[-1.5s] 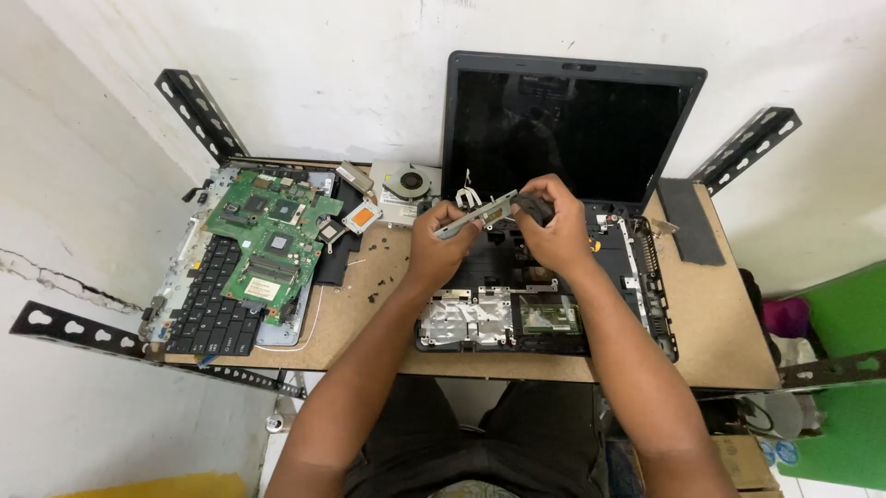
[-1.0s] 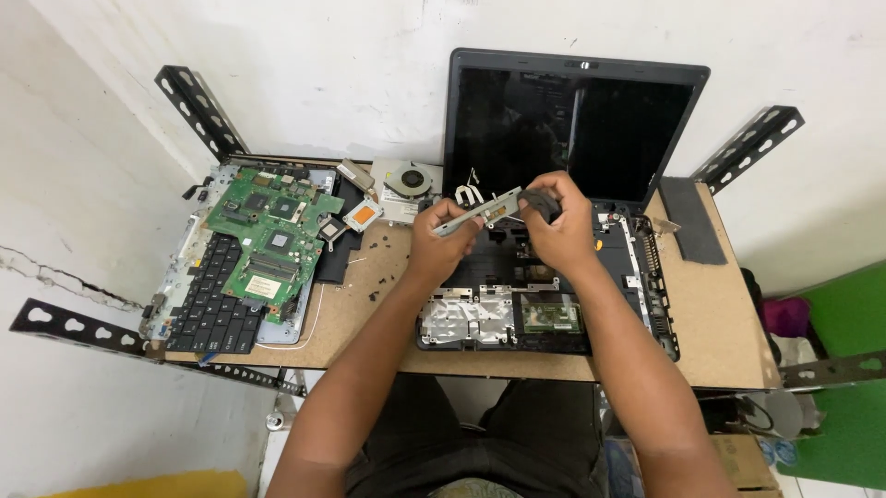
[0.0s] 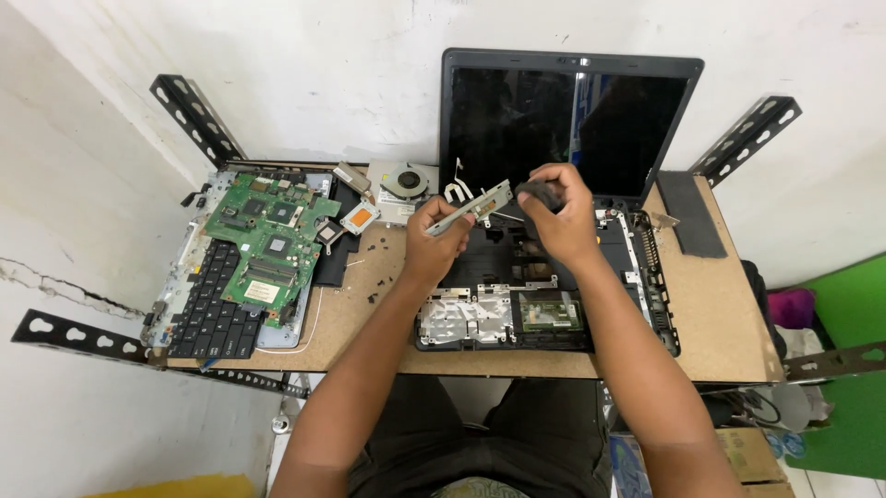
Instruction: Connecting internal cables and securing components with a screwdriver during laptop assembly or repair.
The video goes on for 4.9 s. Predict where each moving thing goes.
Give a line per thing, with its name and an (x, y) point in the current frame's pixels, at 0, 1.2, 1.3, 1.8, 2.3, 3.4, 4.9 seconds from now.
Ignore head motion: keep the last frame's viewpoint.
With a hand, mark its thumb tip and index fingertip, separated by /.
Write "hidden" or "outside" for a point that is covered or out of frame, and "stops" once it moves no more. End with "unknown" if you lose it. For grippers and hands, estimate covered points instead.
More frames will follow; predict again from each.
metal bracket with small circuit board and white ribbon cables: (469, 209) (471, 220) (474, 219) (469, 208) (476, 213) (475, 210) (488, 199)
black-handled pliers: (536, 194) (521, 213) (524, 211) (533, 200) (535, 203) (537, 201) (552, 195)
left hand: (469, 215)/(467, 224) (477, 221)/(471, 230) (477, 222)/(471, 230) (470, 217)/(463, 225) (477, 221)/(469, 229) (477, 219)/(465, 226) (426, 204)/(433, 193)
right hand: (525, 193)/(534, 181) (505, 214)/(502, 205) (509, 212)/(504, 200) (517, 205)/(524, 192) (522, 206)/(520, 196) (527, 198)/(527, 194) (542, 189)/(548, 183)

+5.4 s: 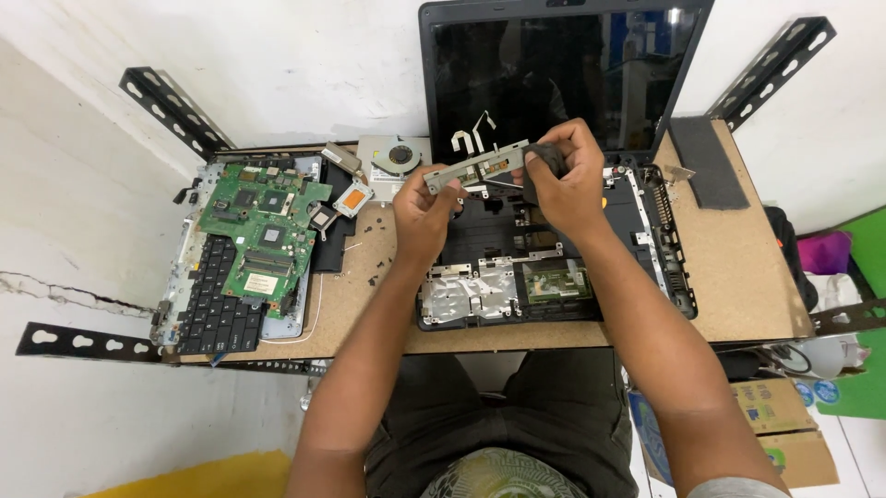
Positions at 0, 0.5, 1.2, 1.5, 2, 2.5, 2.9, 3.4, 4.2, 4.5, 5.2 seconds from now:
metal bracket with small circuit board and white ribbon cables: (478, 167) (481, 167) (466, 158) (464, 159) (463, 161) (465, 162) (465, 161) (465, 164) (459, 160) (438, 153) (452, 159)
black-handled pliers: (545, 158) (548, 156) (560, 140) (574, 144) (612, 161) (677, 183) (674, 189) (675, 196) stops
orange and black screwdriver: (547, 192) (547, 192) (547, 192) (547, 192) (547, 192) (547, 192) (547, 192) (547, 192) (541, 186) (557, 211) (551, 213)
left hand: (453, 181)/(459, 174) (462, 182)/(469, 186) (442, 176)/(452, 186) (441, 176)/(449, 188) (438, 177)/(448, 185) (443, 174)/(448, 190) (445, 176)/(449, 187) (444, 176)/(448, 190) (434, 176)/(445, 187) (416, 172)/(426, 182) (428, 174)/(435, 185)
right hand: (535, 153)/(542, 145) (538, 150)/(546, 144) (548, 139)/(556, 122) (574, 150)/(586, 122) (610, 165)/(611, 146) (672, 180)/(685, 178) (672, 194)/(683, 196) (680, 162)/(699, 159) (568, 202)/(565, 188) (590, 203)/(579, 196) (579, 206)/(570, 199)

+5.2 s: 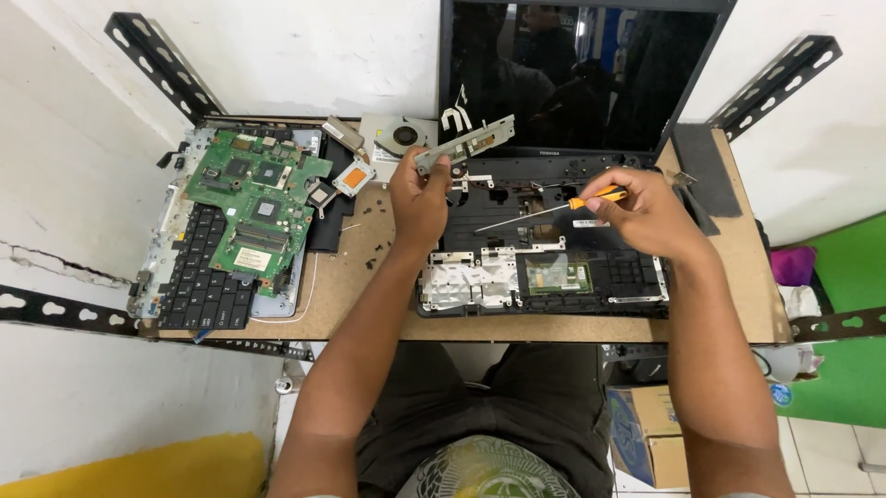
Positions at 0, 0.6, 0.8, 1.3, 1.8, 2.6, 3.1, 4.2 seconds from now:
metal bracket with small circuit board and white ribbon cables: (467, 144) (469, 186) (469, 197) stops
orange and black screwdriver: (558, 208) (580, 190) (580, 186) (573, 187) stops
left hand: (440, 157)/(447, 169) (443, 179)/(446, 194) (436, 194)/(438, 204) (441, 202)/(424, 192) (472, 211)/(481, 188) (478, 212)/(485, 203) stops
right hand: (589, 202)/(581, 194) (613, 183)/(608, 176) (610, 180)/(607, 173) (602, 181)/(599, 175) (594, 183)/(594, 176) (593, 185)/(593, 177) (593, 188)/(591, 178) (593, 191)/(600, 179)

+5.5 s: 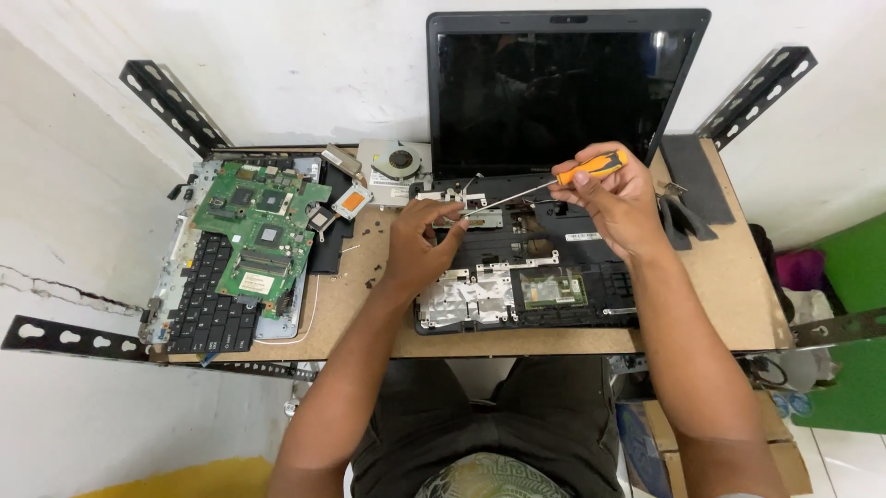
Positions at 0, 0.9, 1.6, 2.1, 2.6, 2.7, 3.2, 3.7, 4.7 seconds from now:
metal bracket with small circuit board and white ribbon cables: (461, 217) (465, 218) (465, 217) (464, 217) (466, 218) (467, 219) (464, 218) (449, 203) (420, 176)
orange and black screwdriver: (548, 184) (555, 179) (554, 182) (554, 182) (537, 195) (541, 199) (539, 207) (535, 208) (510, 187)
left hand: (466, 222)/(465, 206) (454, 227)/(448, 209) (455, 229)/(448, 210) (458, 227)/(452, 209) (459, 228)/(457, 210) (460, 229)/(457, 210) (459, 228)/(456, 210) (434, 215)/(437, 207) (410, 205)/(408, 181)
right hand: (575, 171)/(578, 156) (579, 161)/(586, 143) (558, 171)/(569, 151) (552, 172)/(563, 152) (520, 195)/(542, 182) (518, 198)/(545, 188) (534, 209)/(545, 199) (527, 211)/(545, 204) (510, 192)/(529, 187)

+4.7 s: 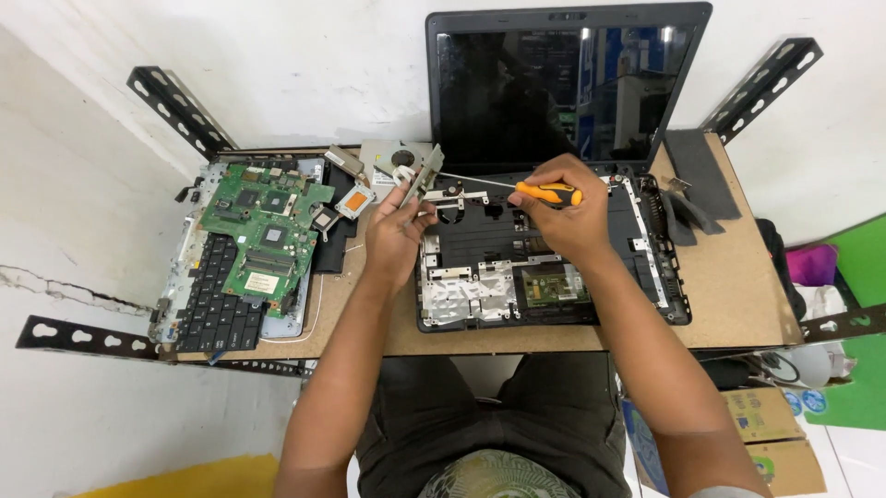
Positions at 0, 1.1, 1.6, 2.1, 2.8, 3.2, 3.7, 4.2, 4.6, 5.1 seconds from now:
orange and black screwdriver: (511, 185) (509, 200) (517, 202) (516, 193) (515, 205) (515, 200) (512, 205) stops
left hand: (413, 204)/(411, 181) (417, 203)/(415, 171) (422, 208)/(422, 174) (420, 206)/(421, 170) (425, 209)/(429, 169) (423, 212)/(425, 172) (422, 215)/(424, 172) (420, 216)/(422, 172) (422, 217)/(427, 165) (425, 224)/(431, 172)
right hand: (511, 190)/(529, 185) (522, 200)/(517, 202) (535, 197)/(527, 198) (526, 205)/(530, 194) (532, 200)/(527, 227) (522, 210)/(534, 203) (522, 201)/(523, 228) (511, 221)/(520, 208) (521, 205)/(516, 218) (527, 201)/(522, 225)

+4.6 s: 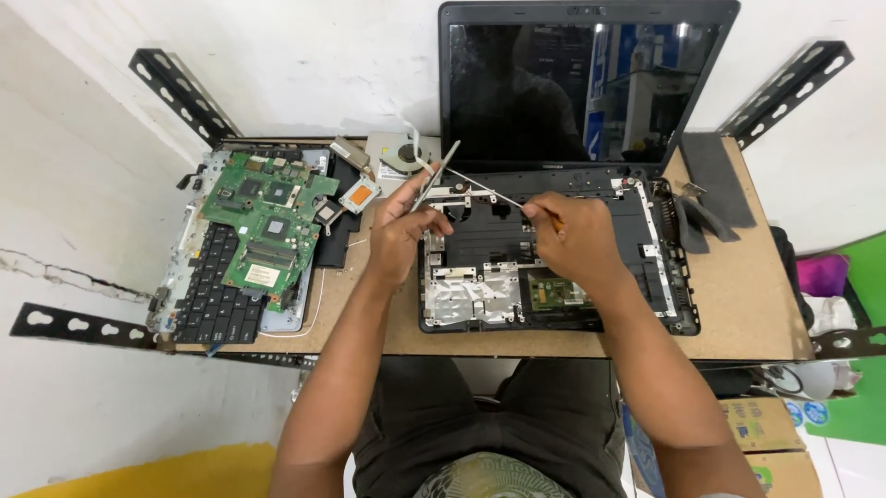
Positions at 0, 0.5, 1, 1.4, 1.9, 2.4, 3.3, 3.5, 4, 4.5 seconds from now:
metal bracket with small circuit board and white ribbon cables: (436, 176) (440, 182) (441, 181) (439, 177) (435, 181) (480, 221) (577, 196) (567, 199) (543, 206) (490, 207)
orange and black screwdriver: (521, 208) (523, 212) (524, 211) (524, 207) (527, 198) (545, 175) (675, 149) (665, 151) (633, 159) (587, 166)
left hand: (429, 214)/(435, 160) (432, 221)/(440, 167) (432, 224)/(442, 165) (431, 223)/(439, 169) (419, 205)/(417, 165) (458, 234)/(454, 214) (400, 187)/(395, 231) (415, 191)/(422, 225) (417, 205)/(430, 213) (453, 216)/(461, 220)
right hand: (531, 205)/(525, 218) (537, 201)/(532, 226) (536, 201)/(530, 223) (534, 199)/(528, 216) (535, 191)/(531, 204) (519, 201)/(525, 199) (628, 176)/(633, 183) (618, 177)/(622, 182) (591, 181)/(592, 182) (541, 184)/(544, 186)

